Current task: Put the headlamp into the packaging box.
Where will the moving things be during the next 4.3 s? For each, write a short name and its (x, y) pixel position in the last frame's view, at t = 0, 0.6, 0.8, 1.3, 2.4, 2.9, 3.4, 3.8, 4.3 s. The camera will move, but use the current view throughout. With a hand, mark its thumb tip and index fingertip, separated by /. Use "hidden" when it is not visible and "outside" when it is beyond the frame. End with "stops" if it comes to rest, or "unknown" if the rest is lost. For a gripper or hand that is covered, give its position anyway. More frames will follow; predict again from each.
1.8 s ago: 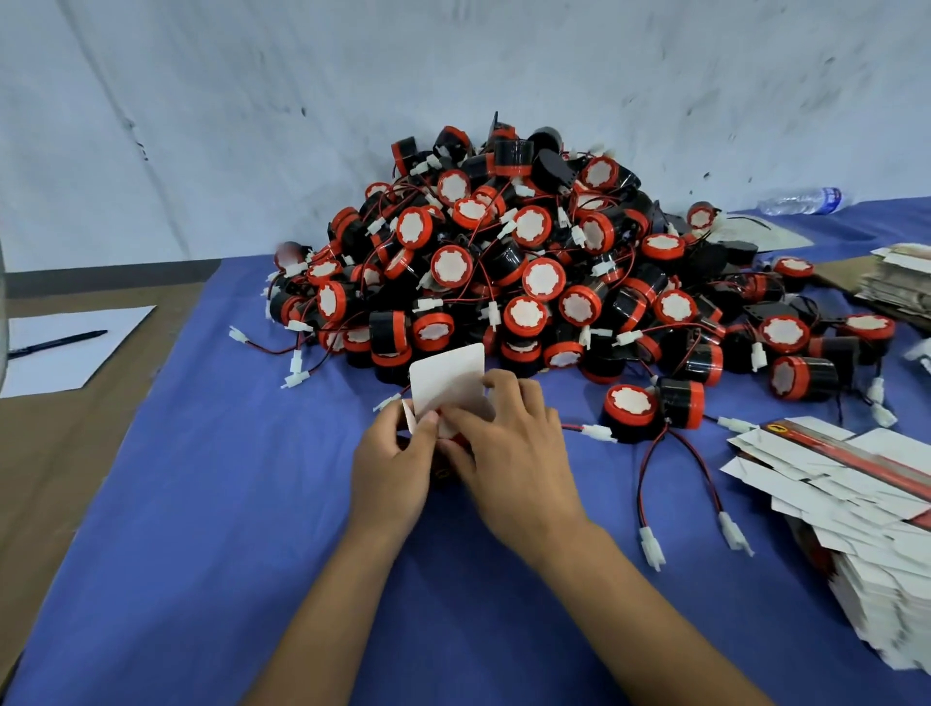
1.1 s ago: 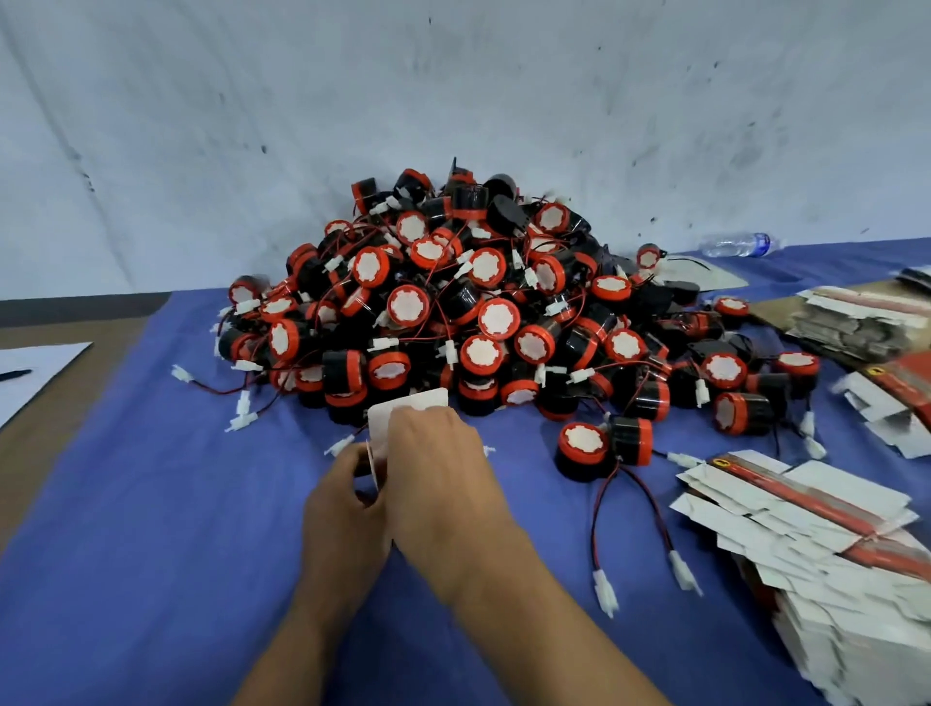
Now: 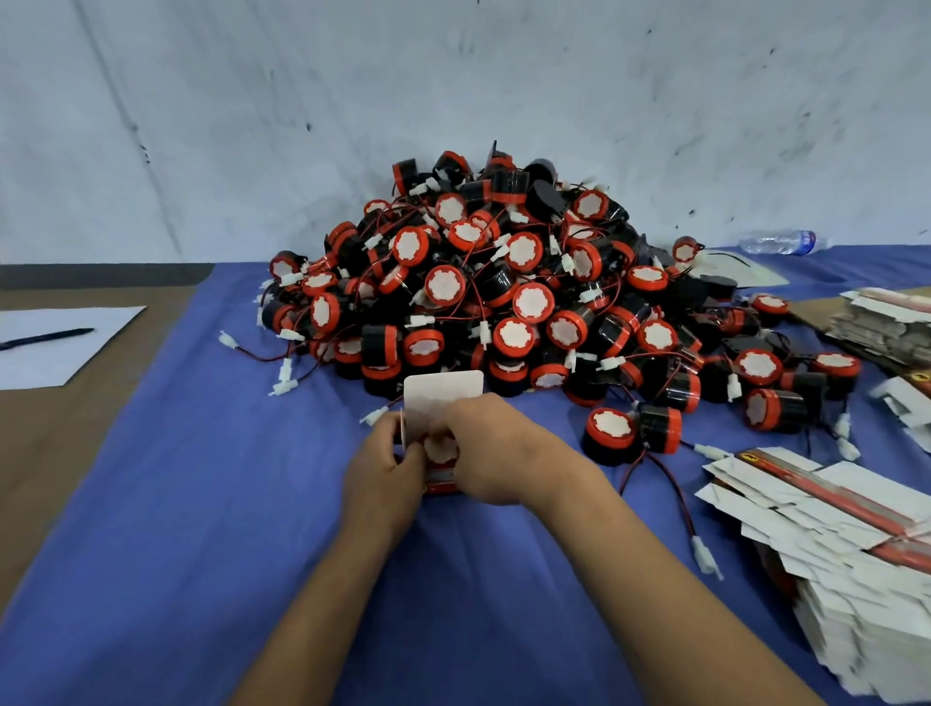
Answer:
red and white packaging box: (439, 440) (428, 439) (430, 427) (429, 419) (430, 426) (434, 435) (428, 432) (432, 432) (440, 434)
left hand: (416, 439)/(428, 429) (429, 434)/(431, 434) (430, 439)/(433, 431) (410, 435)/(430, 441) (444, 469)/(444, 422) (441, 467)/(443, 429) (447, 467)/(446, 432) (448, 467)/(449, 428) (418, 469)/(448, 419)
right hand: (452, 445)/(446, 456) (453, 413)/(446, 409) (438, 429)/(430, 427) (393, 386)/(393, 430) (427, 437)/(416, 448) (433, 428)/(431, 437) (426, 434)/(426, 451) (419, 448)/(425, 464) (427, 453)/(428, 460)

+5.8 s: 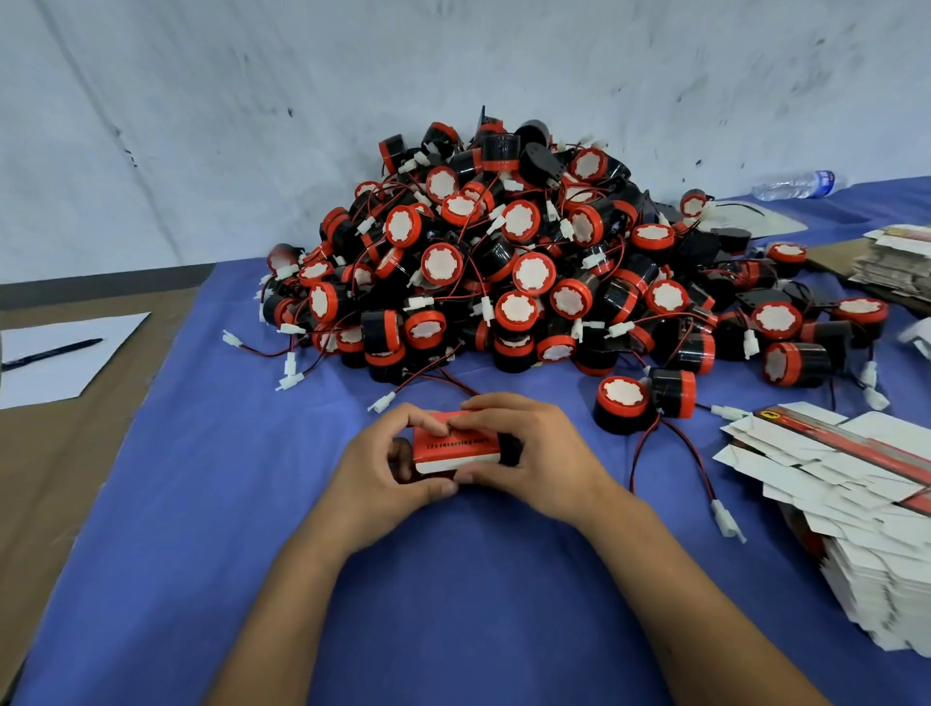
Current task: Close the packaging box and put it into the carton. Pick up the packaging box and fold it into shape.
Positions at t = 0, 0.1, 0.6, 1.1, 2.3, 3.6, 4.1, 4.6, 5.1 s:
red and white packaging box: (457, 445) (454, 443) (453, 445) (448, 440) (493, 451) hidden hidden hidden hidden
red and white packaging box: (844, 444) (844, 444) (844, 444) (844, 444) (844, 444) (844, 444) (812, 477) (664, 361) (464, 437)
left hand: (457, 478)/(444, 433) (449, 477)/(442, 420) (459, 473)/(447, 408) (449, 446)/(448, 408) (453, 467)/(470, 417) (820, 467)/(817, 488) (756, 429)/(772, 429) (632, 368)/(650, 357) (459, 416)/(475, 387)
right hand: (457, 462)/(453, 414) (457, 458)/(452, 411) (462, 426)/(450, 400) (469, 437)/(438, 410) (536, 445)/(512, 435) outside (798, 477)/(848, 456) (678, 314)/(729, 242) (462, 372)/(470, 341)

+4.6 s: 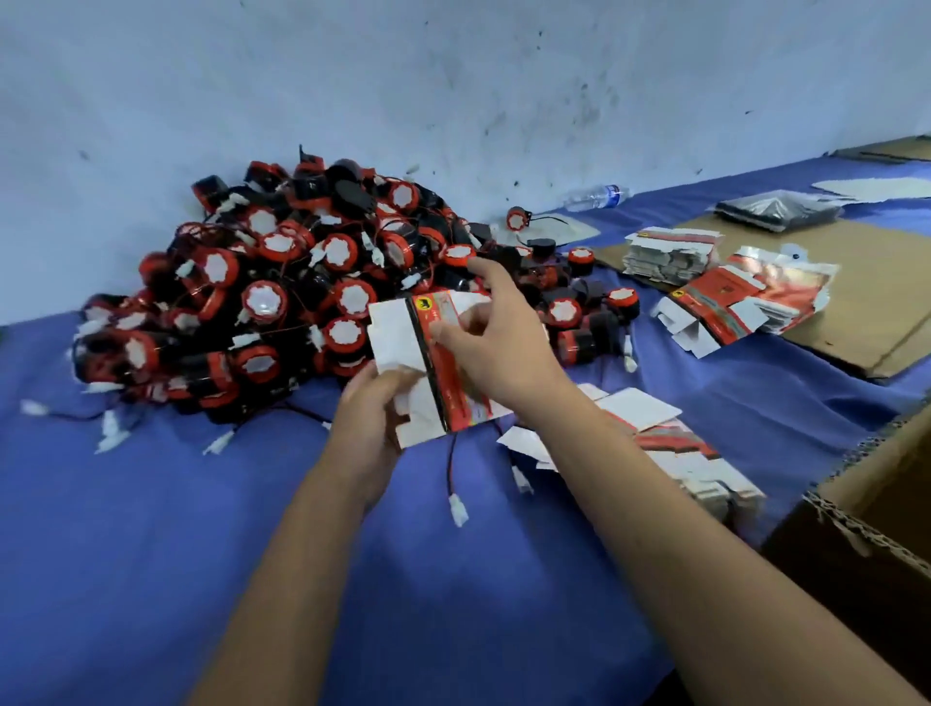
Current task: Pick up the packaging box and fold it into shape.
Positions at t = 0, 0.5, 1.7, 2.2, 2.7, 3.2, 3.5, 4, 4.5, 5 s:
red and white packaging box: (439, 364) (277, 463) (215, 453) (240, 445) (225, 442) (234, 441) (279, 430) (283, 446) (275, 452) (287, 412)
left hand: (413, 374)/(424, 362) (269, 445)/(282, 415) (207, 433)/(234, 413) (204, 412)/(237, 397) (211, 430)/(213, 400) (198, 434)/(200, 396) (261, 487)/(243, 381) (291, 464)/(247, 394) (292, 468)/(248, 399) (249, 477)/(250, 414)
right hand: (433, 326)/(467, 264) (254, 405)/(268, 374) (202, 501)/(234, 391) (222, 474)/(245, 379) (211, 464)/(221, 389) (206, 471)/(249, 387) (266, 439)/(283, 388) (274, 457)/(271, 399) (277, 459)/(274, 388) (311, 457)/(243, 400)

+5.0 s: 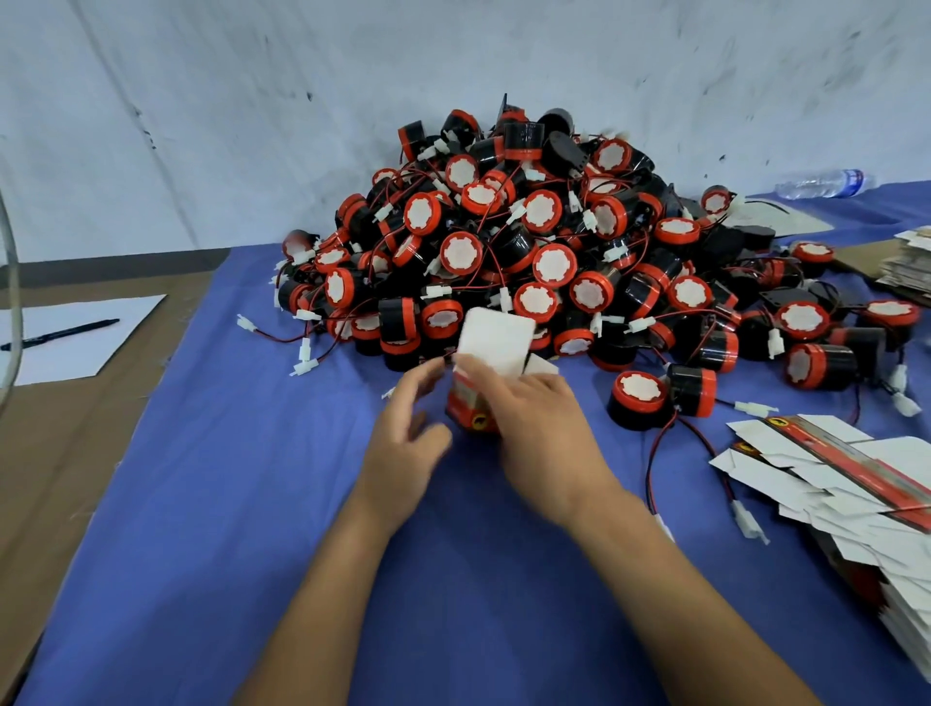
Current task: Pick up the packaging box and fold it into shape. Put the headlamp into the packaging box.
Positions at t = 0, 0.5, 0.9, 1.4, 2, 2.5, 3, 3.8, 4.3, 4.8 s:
red and white packaging box: (490, 376) (476, 363) (505, 378) (515, 380) (461, 410) (485, 421) (454, 413) (441, 407) (464, 442) (454, 409)
red and black headlamp with wires: (553, 265) (553, 265) (553, 265) (553, 265) (553, 270) (594, 316) (518, 355) (458, 379) (412, 397) (457, 413)
left hand: (447, 435)/(455, 369) (424, 393)/(421, 360) (437, 374)/(416, 349) (455, 385)/(443, 353) (428, 413)/(419, 353) (444, 425)/(460, 390) (418, 421)/(427, 408) (406, 413)/(414, 410) (431, 419)/(435, 387) (434, 411)/(459, 394)
right hand: (506, 429)/(456, 354) (517, 377)/(499, 354) (516, 375)/(480, 374) (526, 359)/(499, 341) (508, 341)/(519, 279) (566, 295)/(600, 331) (507, 329)/(500, 364) (585, 430)/(563, 369) (421, 426)/(400, 358) (476, 414)/(432, 396)

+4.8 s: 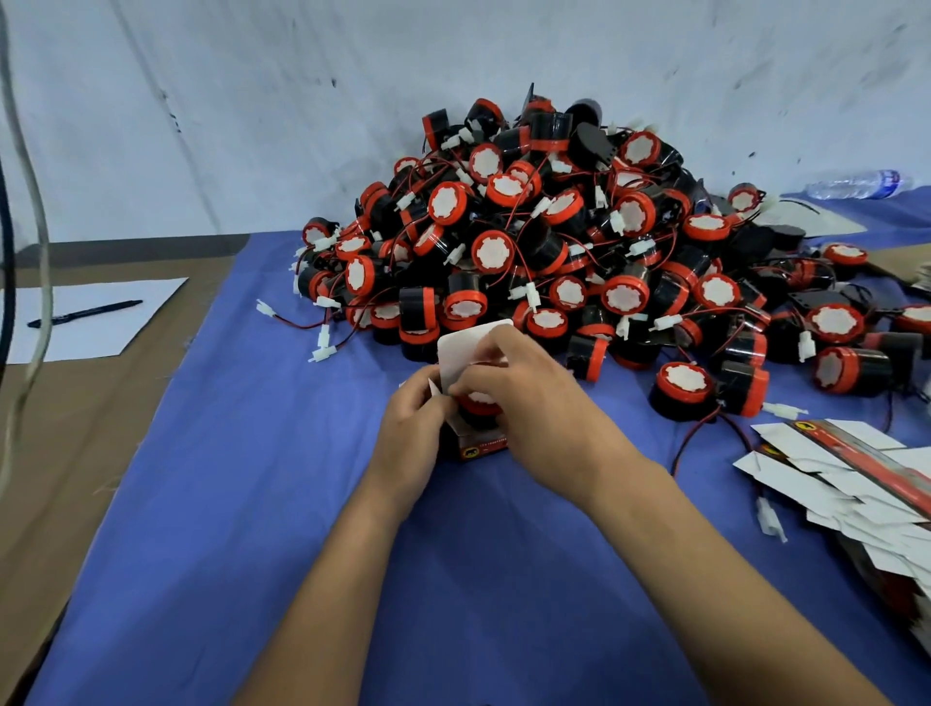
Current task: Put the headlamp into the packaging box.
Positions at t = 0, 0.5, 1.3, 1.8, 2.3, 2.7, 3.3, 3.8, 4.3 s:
red and white packaging box: (474, 400) (488, 395) (479, 394) (477, 394) (484, 390) (484, 387) (481, 390) (486, 385) (499, 392)
left hand: (455, 401)/(480, 385) (486, 391)/(471, 371) (513, 437)/(494, 377) (504, 437)/(492, 390) (500, 398)/(494, 377) (500, 402)/(491, 379) (488, 411)/(499, 390) (508, 398)/(507, 372) (521, 434)/(510, 380)
right hand: (497, 406)/(454, 386) (549, 383)/(588, 343) (488, 396)/(491, 381) (502, 390)/(499, 391) (519, 374)/(516, 352) (507, 387)/(488, 381) (495, 378)/(481, 381) (451, 335)/(479, 386) (480, 387)/(486, 391)

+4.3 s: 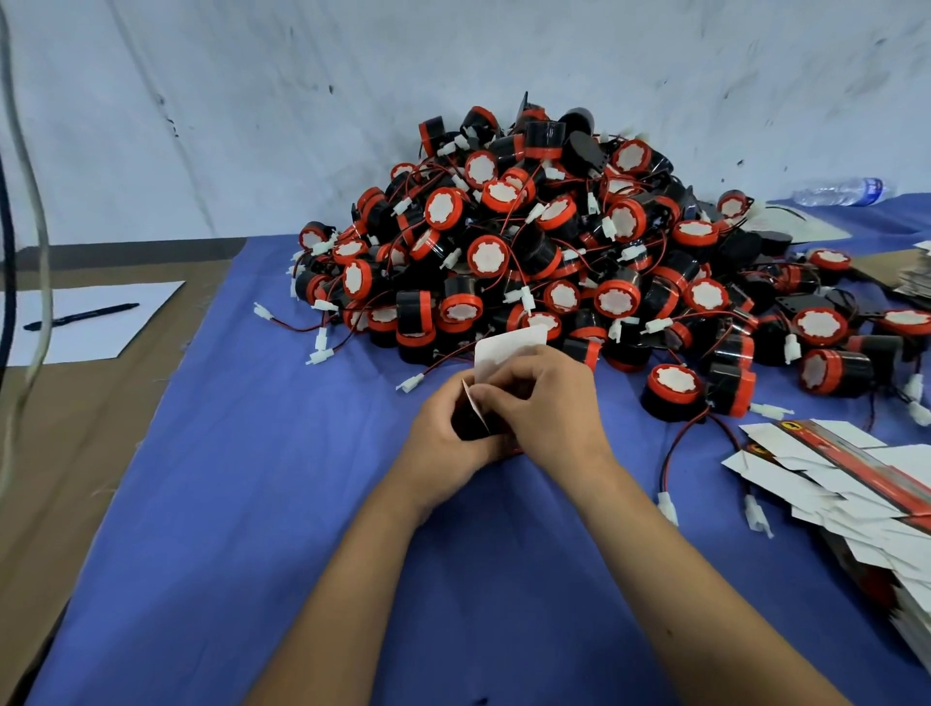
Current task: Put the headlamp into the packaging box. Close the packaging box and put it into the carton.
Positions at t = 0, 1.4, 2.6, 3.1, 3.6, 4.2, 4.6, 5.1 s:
red and white packaging box: (495, 393) (491, 414) (492, 431) (486, 428) (491, 425) (484, 428) (483, 429) (490, 432)
left hand: (516, 435)/(505, 382) (468, 404)/(477, 372) (493, 447)/(486, 419) (489, 461)/(485, 384) (500, 447)/(471, 409) (483, 443)/(478, 431) (484, 453)/(483, 429) (486, 436)/(499, 423)
right hand: (476, 388)/(482, 392) (502, 396)/(493, 366) (501, 447)/(492, 402) (503, 409)/(491, 383) (494, 429)/(502, 422) (511, 429)/(501, 419) (517, 427)/(504, 413) (525, 437)/(506, 420)

